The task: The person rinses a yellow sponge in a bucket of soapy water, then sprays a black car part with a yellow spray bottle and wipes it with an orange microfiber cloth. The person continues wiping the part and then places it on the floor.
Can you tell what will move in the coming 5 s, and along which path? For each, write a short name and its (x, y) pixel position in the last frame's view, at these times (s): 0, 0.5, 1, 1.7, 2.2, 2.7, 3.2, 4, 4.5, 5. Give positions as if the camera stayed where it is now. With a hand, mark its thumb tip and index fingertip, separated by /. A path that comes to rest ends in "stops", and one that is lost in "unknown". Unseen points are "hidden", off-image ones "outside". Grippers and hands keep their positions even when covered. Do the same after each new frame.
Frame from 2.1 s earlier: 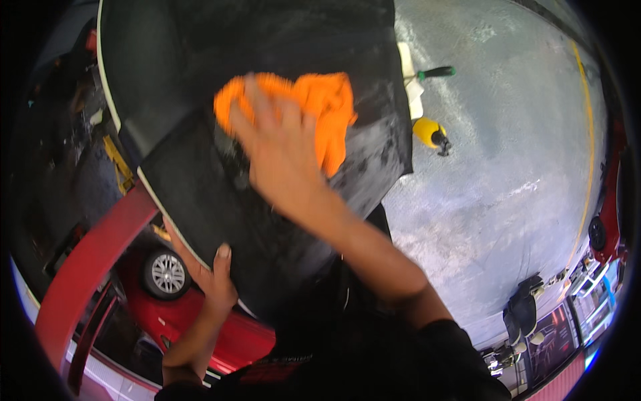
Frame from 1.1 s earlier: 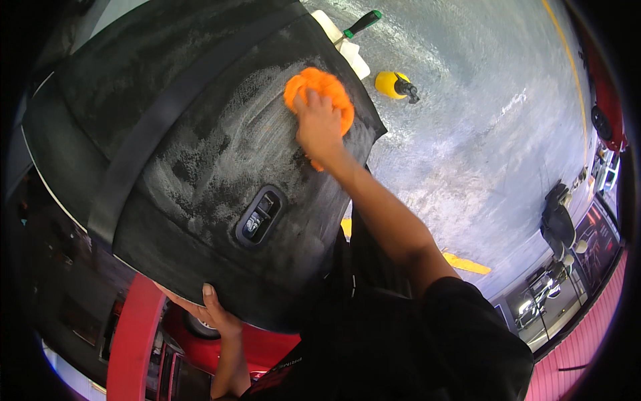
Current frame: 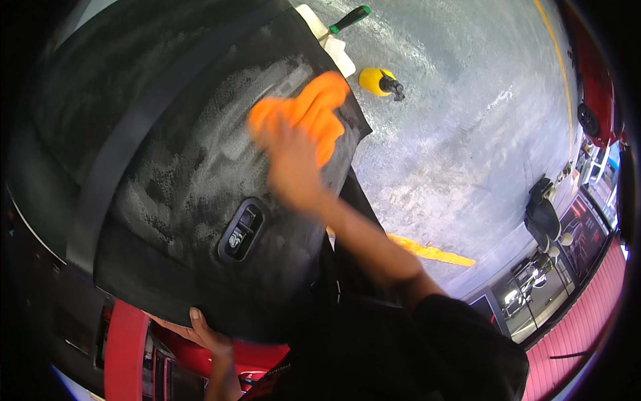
orange microfiber cloth: (306, 115) (339, 127) (314, 193) (358, 125) (312, 201) (261, 229) (273, 220) (355, 134) (350, 86) (346, 84)
left hand: (187, 312)/(149, 300) (181, 311)/(148, 301) (181, 311)/(147, 298) (189, 320)/(149, 313) (188, 307)/(140, 297) (192, 304)/(141, 294) (191, 304)/(138, 292) (188, 311)/(142, 301) (195, 326)/(164, 316) (210, 327)/(175, 321)
right hand: (279, 157)/(265, 129) (321, 151)/(316, 126) (300, 231)/(289, 205) (345, 142)/(341, 119) (298, 241)/(284, 222) (260, 288)/(237, 280) (266, 283)/(240, 276) (338, 135)/(336, 113) (322, 72)/(320, 62) (324, 78)/(319, 59)

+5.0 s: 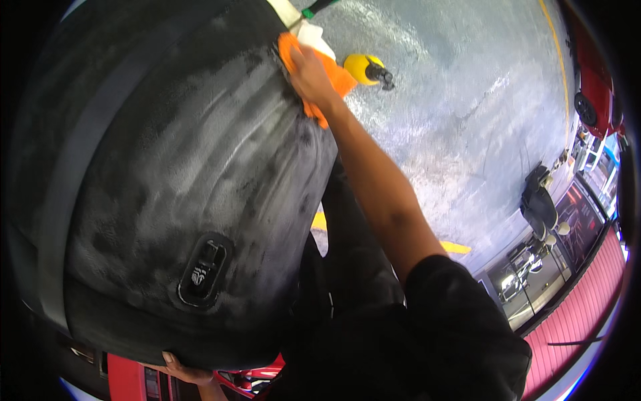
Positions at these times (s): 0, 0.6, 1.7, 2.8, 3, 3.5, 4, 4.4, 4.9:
orange microfiber cloth: (320, 76) (321, 102) (315, 78) (96, 189) (104, 194) (70, 178) (170, 171) (191, 170) (198, 262)
left hand: (195, 354)/(161, 353) (201, 363)/(163, 359) (204, 358)/(161, 353) (177, 326)/(127, 319) (179, 327)/(129, 317) (181, 329)/(132, 312) (180, 329)/(131, 312) (178, 329)/(128, 314) (175, 330)/(124, 318)
right hand: (295, 71)/(288, 50) (316, 91)/(312, 81) (287, 86)/(277, 65) (126, 235)/(85, 229) (103, 222)/(65, 216) (85, 208)/(49, 211) (186, 212)/(152, 197) (188, 205)/(158, 179) (212, 281)/(175, 273)

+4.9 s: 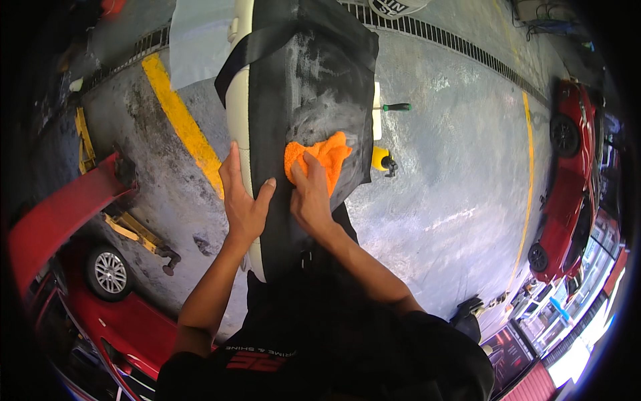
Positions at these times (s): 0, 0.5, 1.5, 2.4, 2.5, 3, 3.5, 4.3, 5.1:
orange microfiber cloth: (319, 160) (337, 178) (482, 266) (431, 288) (436, 286) (373, 273) (376, 270) (380, 113) (351, 41)
black seat belt strap: (255, 45) (255, 45) (255, 45) (255, 45) (255, 45) (255, 45) (255, 45) (309, 38) outside
left hand: (270, 181)/(232, 143) (306, 188)/(275, 136) (474, 258)/(484, 229) (337, 324)/(359, 284) (331, 330)/(357, 287) (283, 259)/(245, 219) (328, 267)/(324, 247) (294, 48)/(304, 26) outside
right hand: (302, 180)/(296, 157) (369, 150)/(346, 128) (535, 252)/(509, 241) (529, 279)/(535, 231) (513, 274)/(519, 220) (456, 254)/(482, 206) (418, 281)/(429, 250) (374, 115)/(368, 110) (322, 40)/(338, 36)

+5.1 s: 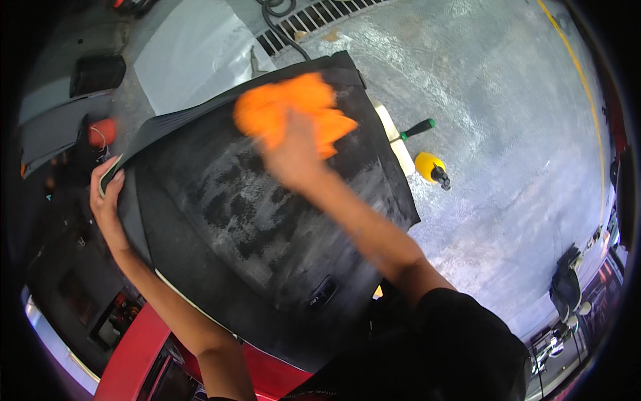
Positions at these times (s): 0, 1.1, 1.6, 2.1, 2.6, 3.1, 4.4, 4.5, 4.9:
orange microfiber cloth: (292, 112) (206, 182) (262, 139) (290, 145) (299, 158) (336, 174) (270, 241) (279, 145) (356, 203)
black seat belt strap: (165, 122) (153, 137) (151, 132) (155, 127) (152, 121) (148, 109) (150, 103) (144, 102) (152, 110)
left hand: (112, 181)/(112, 167) (108, 199)/(107, 183) (113, 188)/(114, 175) (106, 189)/(109, 172) (107, 186)/(112, 169) (92, 183)/(101, 163) (97, 178)/(108, 158) (95, 172)/(106, 152) (94, 190)/(101, 165)
right hand: (257, 146)/(274, 117) (216, 212)/(199, 179) (270, 160)/(266, 130) (292, 173)/(289, 149) (308, 186)/(303, 160) (337, 201)/(342, 183) (246, 283)/(232, 248) (240, 174)/(240, 136) (333, 218)/(339, 191)

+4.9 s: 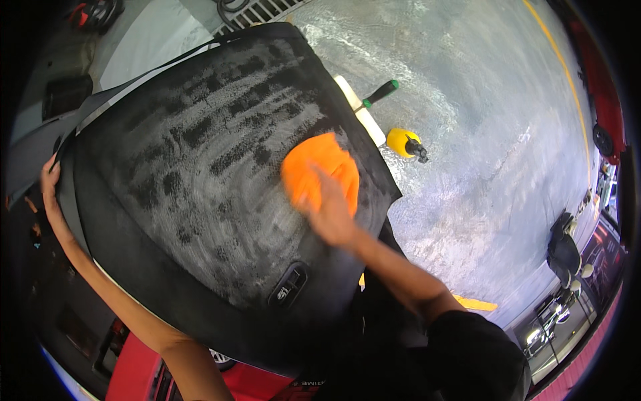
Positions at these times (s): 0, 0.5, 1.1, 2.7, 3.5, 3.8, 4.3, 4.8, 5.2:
orange microfiber cloth: (320, 175) (268, 88) (296, 61) (354, 139) (313, 158) (337, 123) (232, 152) (261, 105) (276, 98)
black seat belt strap: (105, 98) (116, 113) (135, 91) hidden hidden hidden (96, 126) (104, 117) (100, 118)
left hand: (51, 180)/(59, 156) (55, 201)/(50, 173) (54, 217)/(49, 194) unknown
right hand: (295, 194)/(301, 164) (243, 103)/(253, 71) (290, 79)/(296, 51) (333, 141)/(345, 117) (298, 173)/(304, 131) (316, 148)/(324, 118) (238, 179)/(227, 147) (249, 133)/(251, 98) (261, 121)/(263, 87)

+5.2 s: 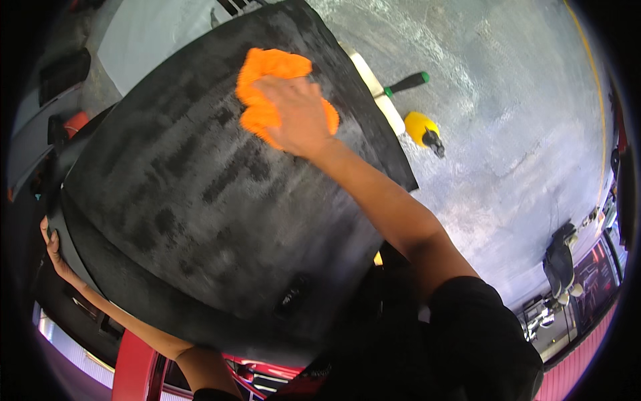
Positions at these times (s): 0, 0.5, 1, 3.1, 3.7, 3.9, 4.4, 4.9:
orange microfiber cloth: (280, 95) (306, 86) (316, 76) (239, 91) (371, 184) (367, 219) (314, 314) (261, 347)
black seat belt strap: (85, 130) (82, 133) (78, 133) hidden (60, 205) (60, 239) (138, 392) (121, 373)
right hand: (263, 122)/(265, 83) (276, 114)/(280, 80) (289, 86)/(304, 55) (223, 129)/(213, 95) (360, 170)/(363, 149) (357, 207)/(352, 191) (311, 323)/(286, 293) (246, 365)/(231, 330)

